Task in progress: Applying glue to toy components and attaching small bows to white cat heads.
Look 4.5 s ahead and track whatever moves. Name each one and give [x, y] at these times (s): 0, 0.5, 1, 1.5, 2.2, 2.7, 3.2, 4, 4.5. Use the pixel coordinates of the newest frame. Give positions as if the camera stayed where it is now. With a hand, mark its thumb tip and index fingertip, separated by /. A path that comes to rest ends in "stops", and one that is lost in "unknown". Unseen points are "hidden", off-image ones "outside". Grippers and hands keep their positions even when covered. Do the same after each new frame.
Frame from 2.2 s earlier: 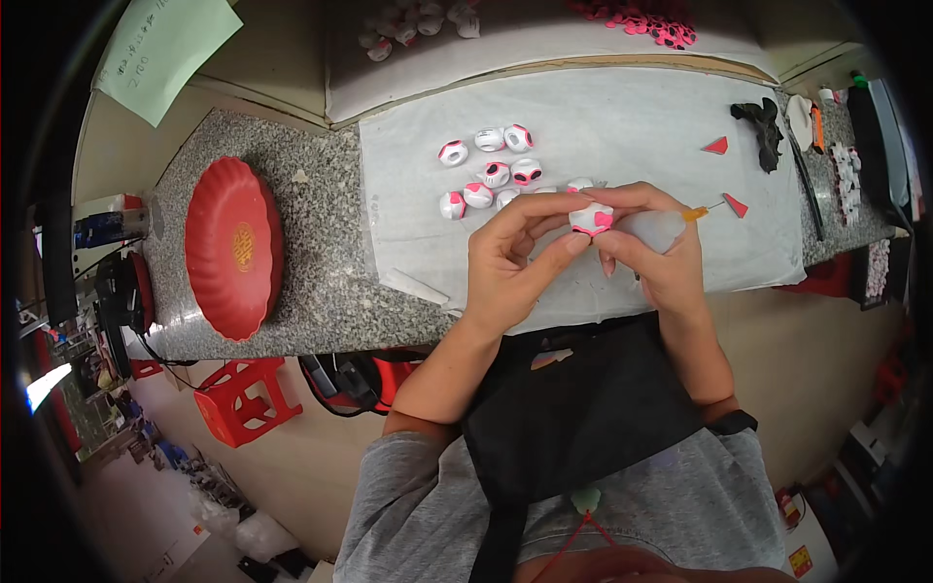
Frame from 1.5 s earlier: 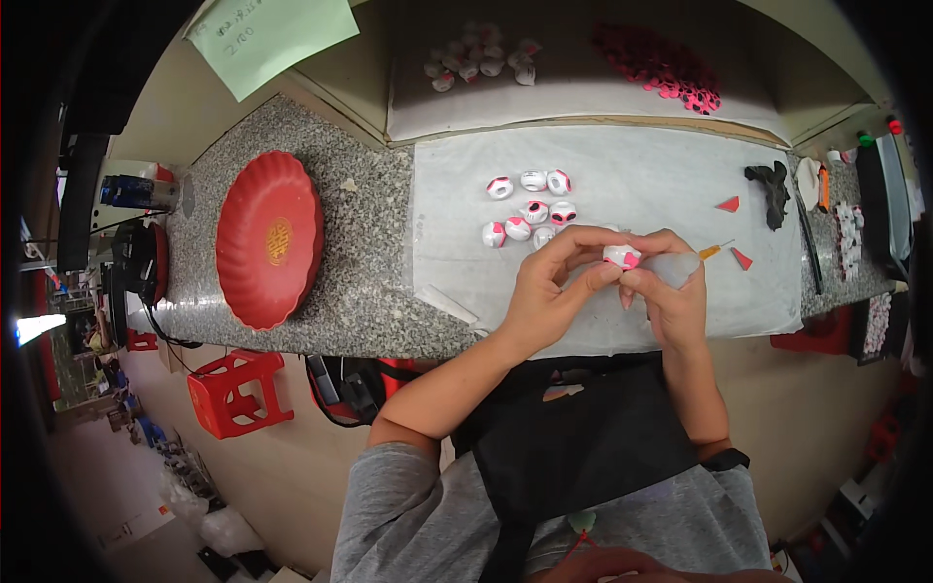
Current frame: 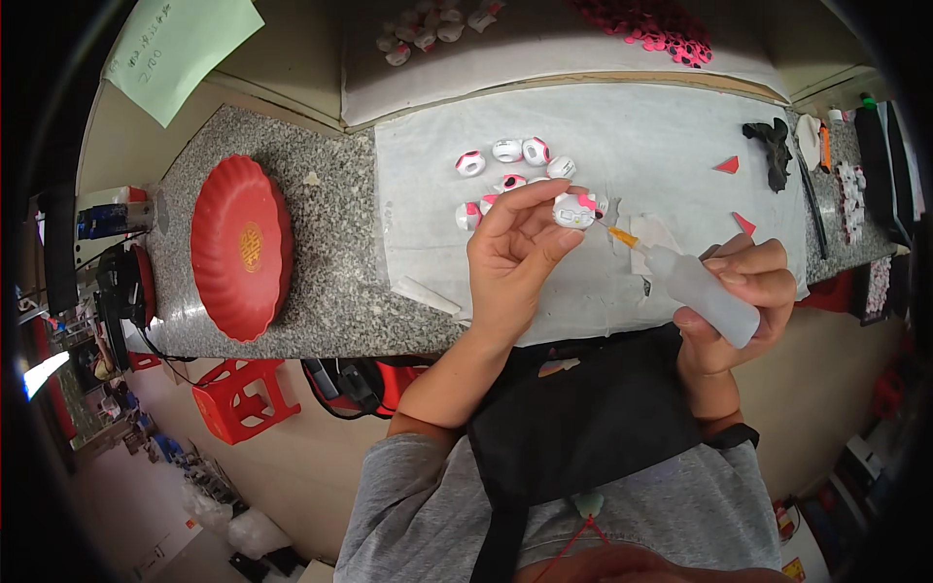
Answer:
translucent glue bottle with orange needle tip: [700, 291] [685, 298] [688, 298] [682, 300] [716, 246] [642, 44] [702, 126] [668, 228] [659, 247]
white toy cat head: [574, 210] [575, 212] [576, 213] [582, 218] [561, 209] [560, 201] [558, 207] [583, 217] [587, 228]
small pink and black bow: hidden hidden hidden hidden hidden hidden [646, 103] [595, 235] [594, 244]
left hand: [576, 235]/[559, 181] [576, 238]/[560, 186] [579, 238]/[562, 185] [586, 244]/[571, 191] [569, 237]/[555, 188] [566, 228]/[545, 181] [563, 234]/[544, 189] [584, 241]/[582, 201] [584, 253]/[583, 210]
right hand: [655, 317]/[732, 279] [641, 321]/[705, 282] [648, 317]/[712, 286] [639, 319]/[704, 290] [684, 261]/[735, 230] [649, 58]/[648, 33] [662, 121]/[659, 106] [620, 236]/[625, 228] [609, 253]/[616, 209]

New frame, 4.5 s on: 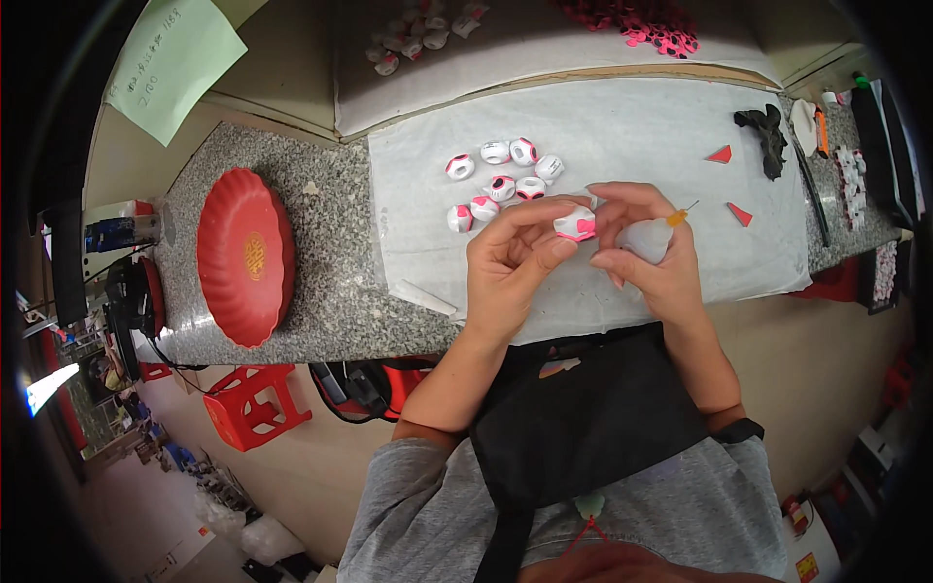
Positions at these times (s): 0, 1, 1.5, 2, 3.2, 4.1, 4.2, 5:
translucent glue bottle with orange needle tip: [647, 239] [653, 237] [656, 242] [628, 194] [662, 290] [654, 294] stops
white toy cat head: [576, 224] [599, 228] [600, 244] [572, 175] stops
left hand: [572, 249]/[568, 206] [589, 253]/[587, 210] [585, 268]/[587, 232] [477, 9]/outside [550, 238]/[531, 184] [554, 239]/[538, 184] stops
right hand: [597, 248]/[601, 203] [608, 249]/[595, 209] [609, 261]/[599, 224] [609, 196]/[599, 156] [619, 305]/[677, 272] [614, 313]/[669, 278] stops

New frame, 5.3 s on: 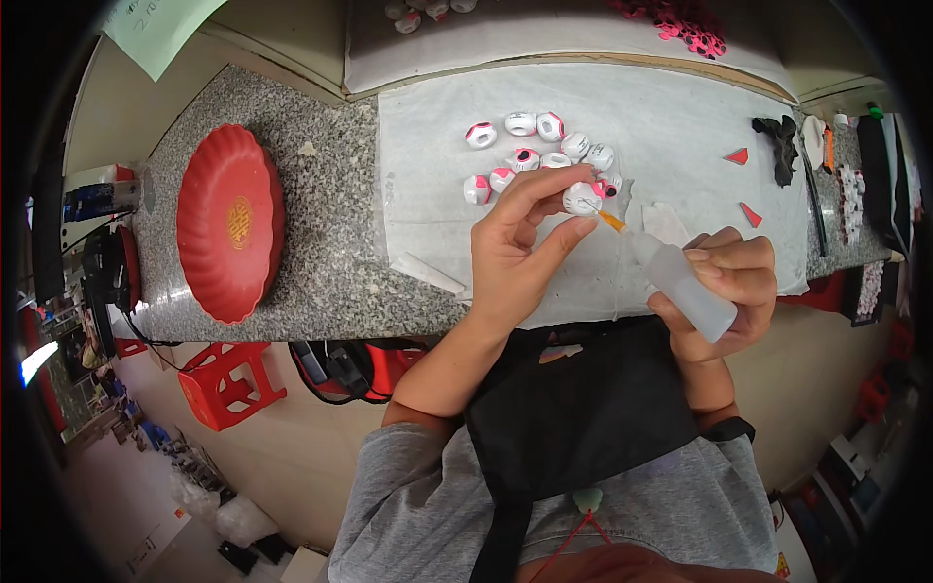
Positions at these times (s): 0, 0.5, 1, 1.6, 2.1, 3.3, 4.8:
translucent glue bottle with orange needle tip: [687, 289] [686, 280] [710, 62] [658, 58] [693, 210] [662, 232] [687, 185]
white toy cat head: [583, 197] [580, 191] [552, 181] [536, 168] [569, 184] [600, 232] [622, 190]
small pink and black bow: hidden hidden hidden hidden [614, 216] [603, 247] hidden
left hand: [589, 225]/[585, 172] [585, 219]/[582, 168] [558, 210]/[535, 152] [548, 195]/[523, 138] [575, 210]/[559, 157] [589, 249]/[595, 214] [615, 210]/[619, 190]
right hand: [642, 302]/[705, 273] [641, 292]/[704, 262] [677, 65]/[681, 55] [652, 59]/[649, 43] [642, 211]/[649, 201] [606, 250]/[602, 208] [642, 181]/[638, 162]

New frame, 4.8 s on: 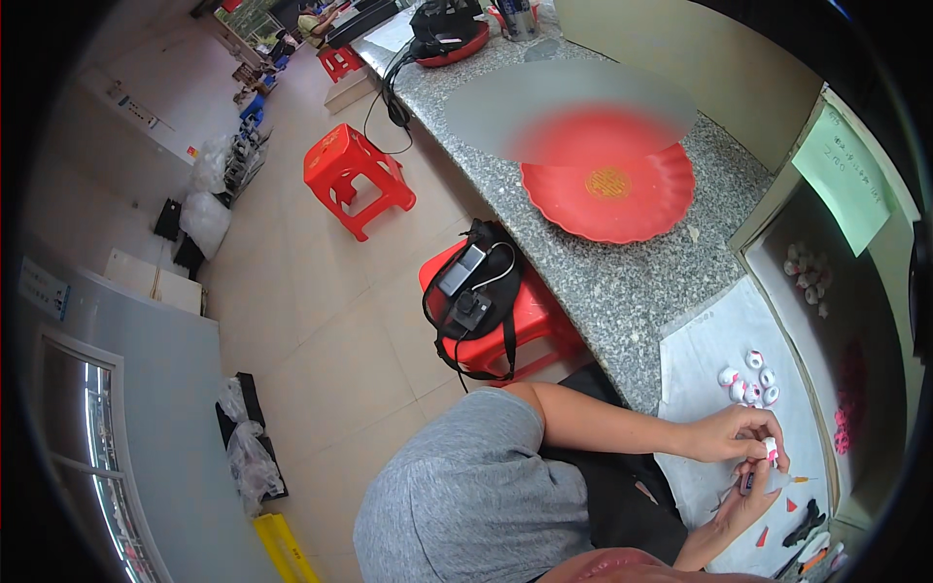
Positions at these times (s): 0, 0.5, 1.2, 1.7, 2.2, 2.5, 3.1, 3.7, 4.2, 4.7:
translucent glue bottle with orange needle tip: [774, 482] [770, 481] [766, 492] [775, 476] [781, 509] [756, 505] stops
white toy cat head: [770, 450] [762, 453] [738, 356] stops
white toy cat head: hidden hidden hidden [821, 347] [757, 420] [750, 420] [750, 425] stops
left hand: [766, 453]/[773, 448] [761, 457]/[767, 452] [769, 338]/[782, 332] [816, 352]/[825, 351] [747, 428]/[764, 405] [741, 430]/[760, 402] [739, 436]/[760, 408] [740, 434]/[760, 408] [739, 436]/[759, 410] [736, 440]/[759, 416]
right hand: [765, 459]/[770, 450] [761, 458]/[766, 450] [759, 476]/[787, 460] [767, 480]/[790, 459] [774, 506]/[793, 507] [731, 495]/[771, 503] [733, 493]/[763, 503] [725, 494]/[763, 503] [736, 493]/[765, 504] [732, 491]/[763, 500]

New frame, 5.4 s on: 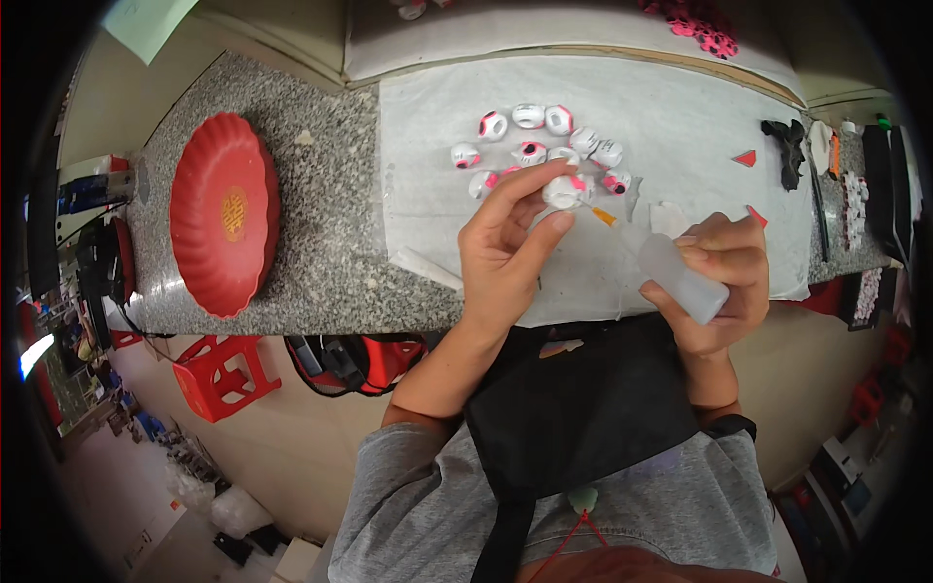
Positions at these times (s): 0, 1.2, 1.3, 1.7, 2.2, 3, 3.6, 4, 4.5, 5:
translucent glue bottle with orange needle tip: [676, 274] [693, 122] [699, 191] [675, 224] [657, 235] [652, 229] [647, 233] [648, 224] [677, 225] [708, 221]
white toy cat head: [564, 191] [547, 179] [560, 185] [597, 204] [600, 220] [599, 225] [597, 225] [517, 175] [426, 128] [426, 128]
white toy cat head: hidden hidden hidden hidden hidden hidden hidden hidden [407, 8] [565, 169]
small pink and black bow: hidden [635, 104] [627, 181] [606, 220] [605, 238] [599, 240] hidden hidden hidden hidden
left hand: [567, 219]/[557, 164] [553, 205]/[536, 152] [564, 211]/[550, 157] [592, 228]/[599, 183] [590, 242]/[594, 200] [585, 245]/[590, 205] [591, 249]/[592, 209] [513, 161]/[511, 129] [408, 20]/[407, 2] [559, 183]/[563, 149]
right hand: [640, 284]/[700, 254] [654, 126]/[654, 112] [647, 186]/[651, 175] [628, 227]/[635, 221] [607, 250]/[611, 203] [612, 244]/[603, 205] [606, 246]/[604, 213] [612, 228]/[605, 182] [665, 240]/[682, 188] [706, 241]/[709, 188]

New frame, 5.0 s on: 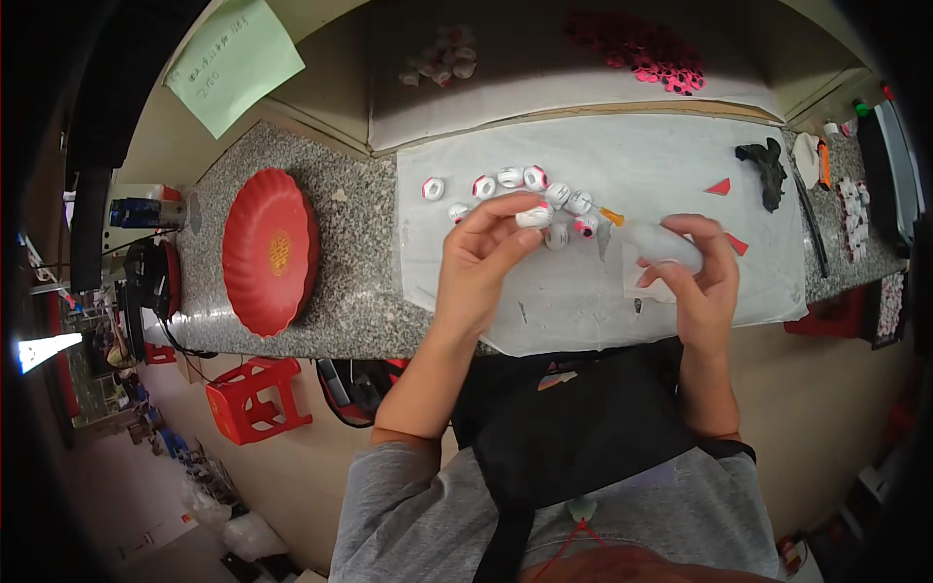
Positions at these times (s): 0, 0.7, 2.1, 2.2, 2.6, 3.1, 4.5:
translucent glue bottle with orange needle tip: [663, 246] [639, 296] [636, 301] [636, 301] [631, 298] [620, 305] [623, 300]
white toy cat head: [534, 216] [549, 235] [550, 239] [549, 238] [555, 241] [554, 240] [543, 234]
left hand: [528, 227]/[532, 199] [549, 259]/[536, 214] [551, 261]/[540, 219] [551, 261]/[539, 218] [556, 262]/[547, 221] [558, 261]/[551, 223] [549, 259]/[534, 217]
right hand: [663, 265]/[663, 216] [599, 316]/[651, 278] [598, 313]/[647, 283] [599, 314]/[645, 283] [593, 315]/[640, 279] [589, 323]/[630, 287] [597, 315]/[630, 280]

